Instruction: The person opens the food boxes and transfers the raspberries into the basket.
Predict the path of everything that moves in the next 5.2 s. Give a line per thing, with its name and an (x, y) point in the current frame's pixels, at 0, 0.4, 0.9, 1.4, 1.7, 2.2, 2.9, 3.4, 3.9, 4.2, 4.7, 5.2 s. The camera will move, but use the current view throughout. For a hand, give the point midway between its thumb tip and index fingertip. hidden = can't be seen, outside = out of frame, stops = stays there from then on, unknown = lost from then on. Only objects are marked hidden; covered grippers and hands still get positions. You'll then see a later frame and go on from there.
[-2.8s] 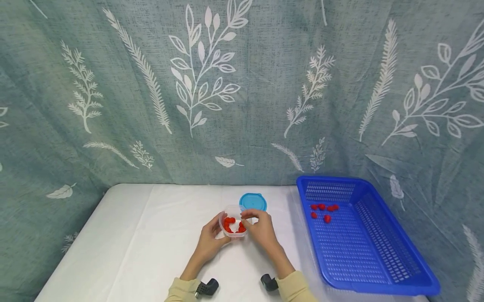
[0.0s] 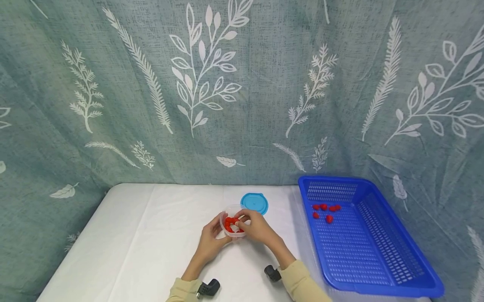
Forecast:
red raspberry: (237, 222) (240, 218) (243, 222) (282, 213) (310, 190) (339, 182) (341, 205) (341, 213) (340, 216) (339, 215) (337, 219) (337, 219)
right hand: (242, 219) (244, 216) (248, 220) (286, 213) (314, 191) (339, 181) (341, 204) (341, 213) (340, 214) (339, 212) (323, 177) (281, 174)

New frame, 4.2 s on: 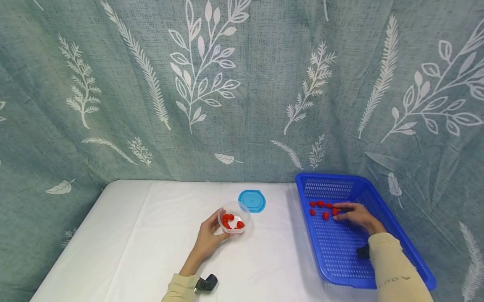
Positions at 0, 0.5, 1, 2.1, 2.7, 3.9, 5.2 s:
red raspberry: (240, 224) (240, 224) (240, 224) (240, 224) (237, 227) (237, 218) (277, 197)
right hand: (335, 209) (320, 174) (279, 171) (243, 221) (241, 224) (241, 218) (281, 197)

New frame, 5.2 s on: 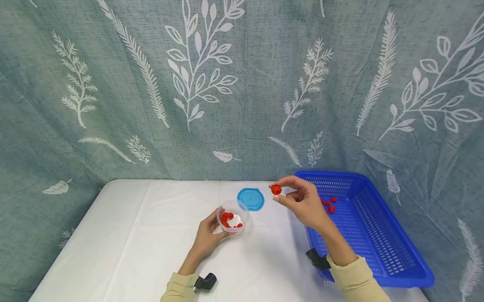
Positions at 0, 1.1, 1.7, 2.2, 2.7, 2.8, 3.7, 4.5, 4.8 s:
red raspberry: (276, 190) (313, 195) (313, 215) (314, 219) stops
right hand: (280, 190) (314, 195) (315, 213) (316, 217) (317, 211) (318, 206) (266, 206) (240, 212) (239, 212)

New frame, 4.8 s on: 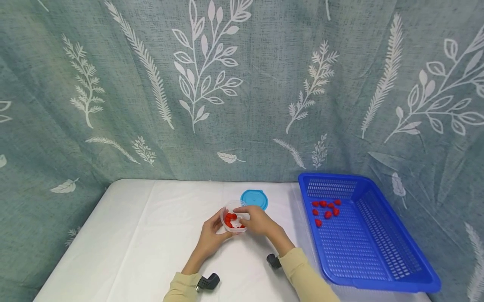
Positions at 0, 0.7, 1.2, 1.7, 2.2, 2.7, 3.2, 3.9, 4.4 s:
red raspberry: hidden hidden hidden (238, 222) (238, 221) (237, 221) (240, 219) (251, 210) (290, 191)
right hand: (243, 213) (241, 217) (242, 222) (241, 222) (242, 223) (242, 221) (244, 218) (255, 210) (292, 191)

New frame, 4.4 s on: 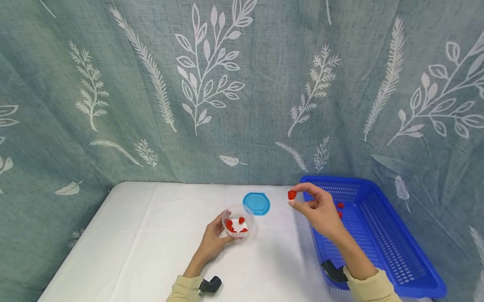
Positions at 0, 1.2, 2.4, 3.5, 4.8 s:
red raspberry: (292, 195) (341, 194) (343, 208) hidden (347, 219)
right hand: (294, 195) (342, 194) (346, 207) (289, 166) (245, 217)

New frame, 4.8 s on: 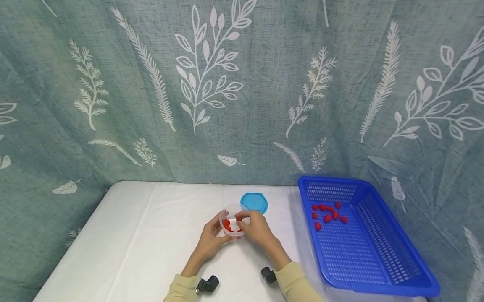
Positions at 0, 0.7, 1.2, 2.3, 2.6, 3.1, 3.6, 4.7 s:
red raspberry: (239, 220) (236, 226) hidden (237, 221) (238, 221) (238, 221) (238, 225) (331, 178)
right hand: (242, 217) (242, 219) (241, 225) (239, 221) (241, 218) (242, 218) (244, 222) (334, 177)

